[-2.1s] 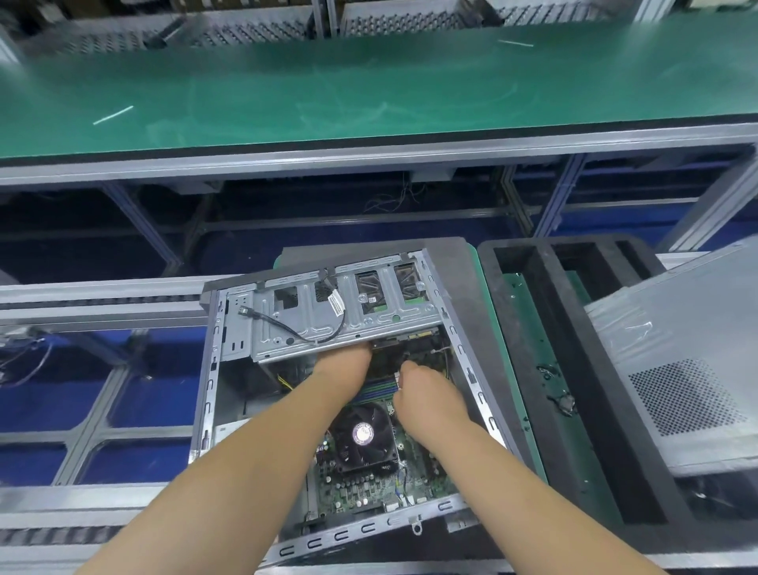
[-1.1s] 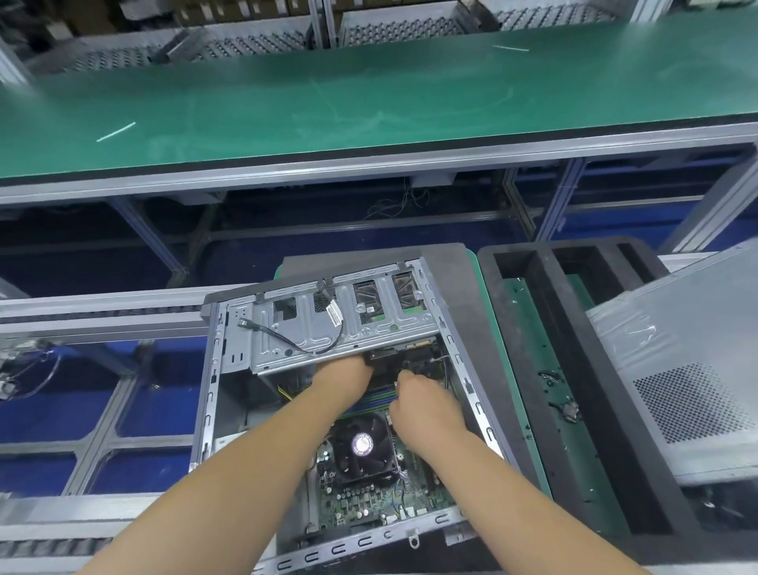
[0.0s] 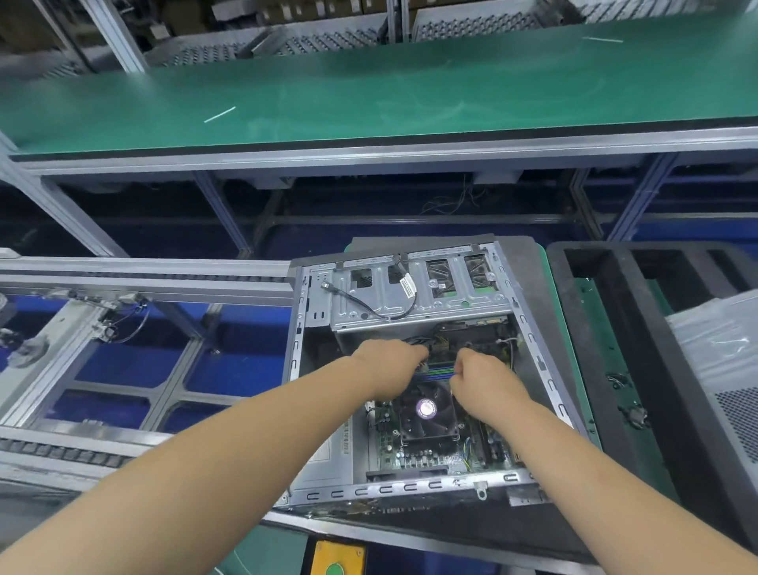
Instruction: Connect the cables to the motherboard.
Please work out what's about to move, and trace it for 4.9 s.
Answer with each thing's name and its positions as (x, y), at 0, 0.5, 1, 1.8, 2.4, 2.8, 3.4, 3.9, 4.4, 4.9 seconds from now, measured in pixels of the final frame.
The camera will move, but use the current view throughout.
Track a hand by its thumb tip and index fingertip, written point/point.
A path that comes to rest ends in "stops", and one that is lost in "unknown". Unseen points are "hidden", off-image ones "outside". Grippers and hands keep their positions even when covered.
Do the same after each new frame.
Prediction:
left hand: (395, 363)/(417, 356) (416, 344)/(410, 345) (403, 344)/(404, 343) (395, 347)/(402, 343) (396, 345)/(406, 341) (396, 345)/(408, 338) (403, 339)/(407, 329) (404, 340)/(408, 335) (415, 340)/(402, 328) (406, 341)/(409, 334)
right hand: (457, 373)/(460, 372) (458, 374)/(460, 372) (457, 372)/(457, 369) (452, 373)/(453, 371) (450, 373)/(453, 370) (451, 373)/(454, 371) (461, 354)/(458, 353) (484, 331)/(470, 332) (479, 362)/(482, 370) (475, 361)/(470, 362)

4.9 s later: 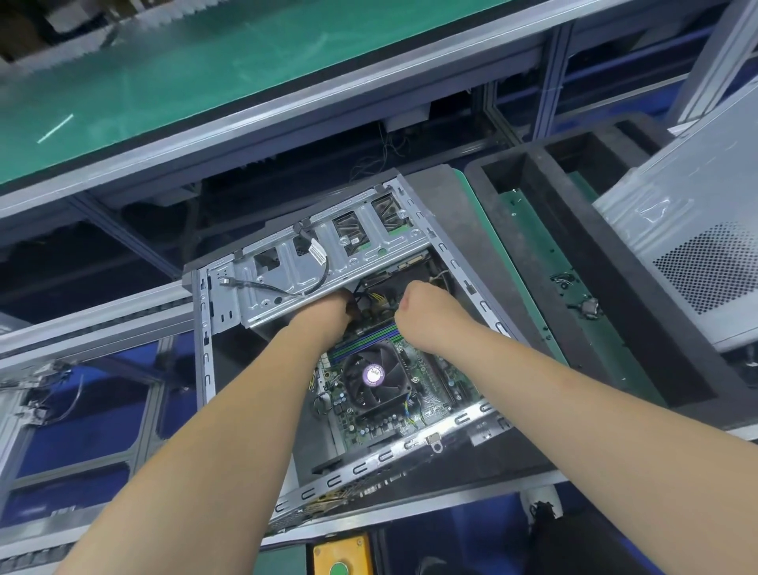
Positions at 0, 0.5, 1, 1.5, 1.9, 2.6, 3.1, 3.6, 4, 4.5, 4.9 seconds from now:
left hand: (343, 313)/(346, 305) (353, 317)/(352, 310) (358, 308)/(350, 314) (352, 313)/(341, 319) (352, 311)/(337, 323) (358, 318)/(356, 313) (344, 313)/(350, 311) (333, 324)/(342, 317) (341, 316)/(344, 312) (341, 311)/(346, 304) (335, 314)/(337, 310)

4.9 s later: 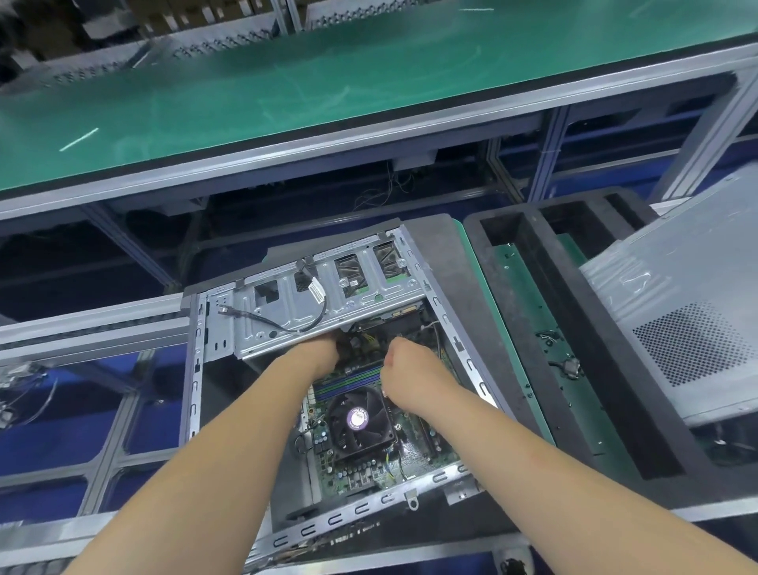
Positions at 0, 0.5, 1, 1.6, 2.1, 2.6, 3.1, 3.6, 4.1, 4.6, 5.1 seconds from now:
short black cable with white tag: (566, 363) (566, 363) (566, 363) (566, 363) (537, 348) (583, 322) (593, 286) (595, 311) (545, 336) (596, 391) (596, 391)
long black cable with connectors: hidden (729, 442) (729, 442) (729, 442) (729, 442) (729, 442) (729, 442) (729, 442) (729, 442) (694, 383) outside
yellow and black power cable bundle: (341, 350) (303, 369) stops
left hand: (327, 350)/(328, 345) (362, 357)/(366, 370) (527, 291)/(537, 296) (570, 342)/(590, 343) (555, 373)/(567, 371) (563, 342)/(552, 331) (579, 322)/(584, 324) (572, 338)/(582, 348) (543, 343)/(548, 353) (579, 336)/(587, 343) (674, 271)/(666, 269)
right hand: (393, 363)/(390, 362) (382, 347)/(377, 355) (578, 294)/(573, 308) (578, 336)/(571, 334) (562, 359)/(548, 362) (592, 314)/(597, 317) (602, 278)/(616, 282) (602, 289)/(617, 293) (644, 362)/(643, 358) (655, 340)/(667, 336) (676, 193)/(684, 197)

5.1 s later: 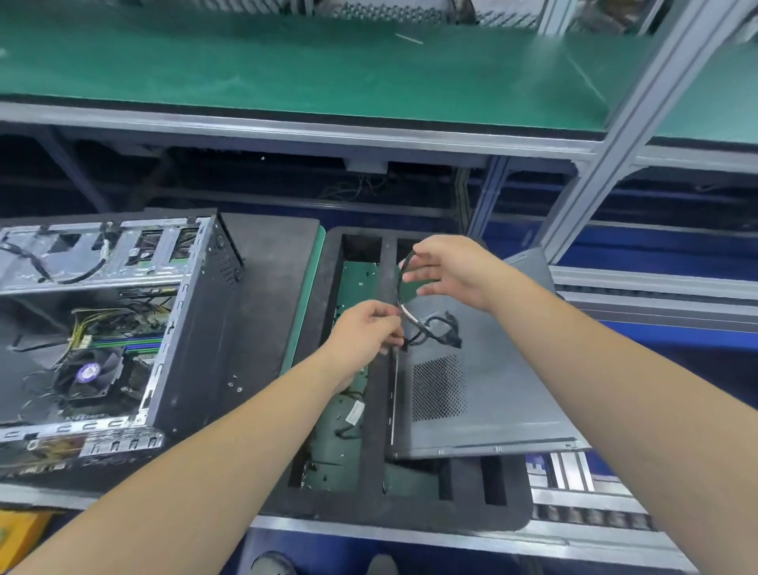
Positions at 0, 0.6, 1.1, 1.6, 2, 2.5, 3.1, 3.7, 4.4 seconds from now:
long black cable with connectors: (424, 325) (394, 304) (330, 277) (222, 223) outside outside (73, 288) (84, 292) (118, 288)
left hand: (396, 318)/(398, 315) (348, 252)/(350, 255) (244, 238)/(246, 224) (38, 245)/(80, 249) (41, 224)/(49, 233) (86, 257)/(79, 262) (91, 253)/(108, 281) (97, 256)/(111, 273) (138, 265)/(162, 267)
right hand: (412, 250)/(414, 255) (412, 293)/(382, 276) (368, 334)/(387, 332) (282, 250)/(286, 255) (83, 247)/(79, 238) (68, 233)/(72, 243) (144, 289)/(140, 307) (165, 306)/(150, 305) (181, 304)/(158, 308)

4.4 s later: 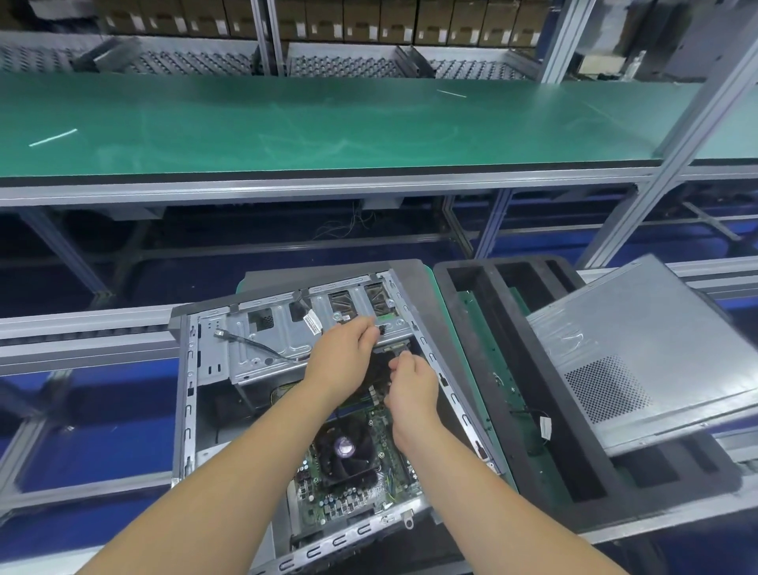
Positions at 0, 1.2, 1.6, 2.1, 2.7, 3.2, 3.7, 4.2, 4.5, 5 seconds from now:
long black cable with connectors: (384, 351) (384, 352) (383, 352) (382, 352) (364, 321) (355, 334) (370, 338) (329, 398) (330, 381) (338, 375)
left hand: (370, 327)/(376, 324) (370, 329)/(375, 320) (370, 329)/(374, 321) (369, 328)/(375, 326) (353, 321)/(373, 321) (344, 340)/(362, 336) (364, 331)/(372, 336) (322, 401)/(325, 413) (326, 384)/(324, 386) (332, 375)/(330, 379)
right hand: (406, 357)/(386, 366) (404, 357)/(386, 365) (408, 357)/(387, 365) (406, 355)/(386, 362) (392, 335)/(382, 343) (373, 329)/(362, 324) (387, 330)/(373, 331) (374, 418)/(346, 386) (383, 428)/(394, 433) (401, 434)/(382, 409)

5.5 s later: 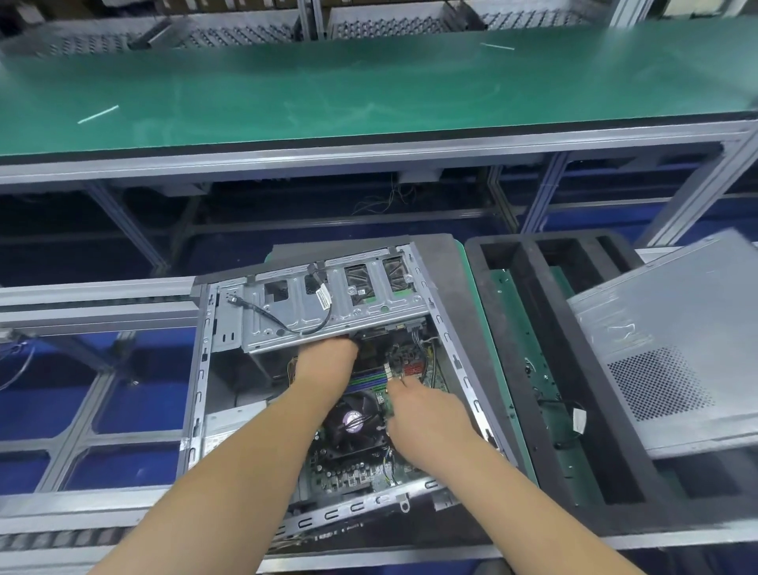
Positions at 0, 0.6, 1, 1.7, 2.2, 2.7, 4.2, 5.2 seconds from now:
left hand: (330, 367)/(342, 367) (334, 359)/(341, 354) (338, 353)/(336, 349) (337, 350)/(339, 348) (330, 357)/(337, 358) (334, 356)/(340, 350) (338, 355)/(341, 350) (327, 364)/(340, 362)

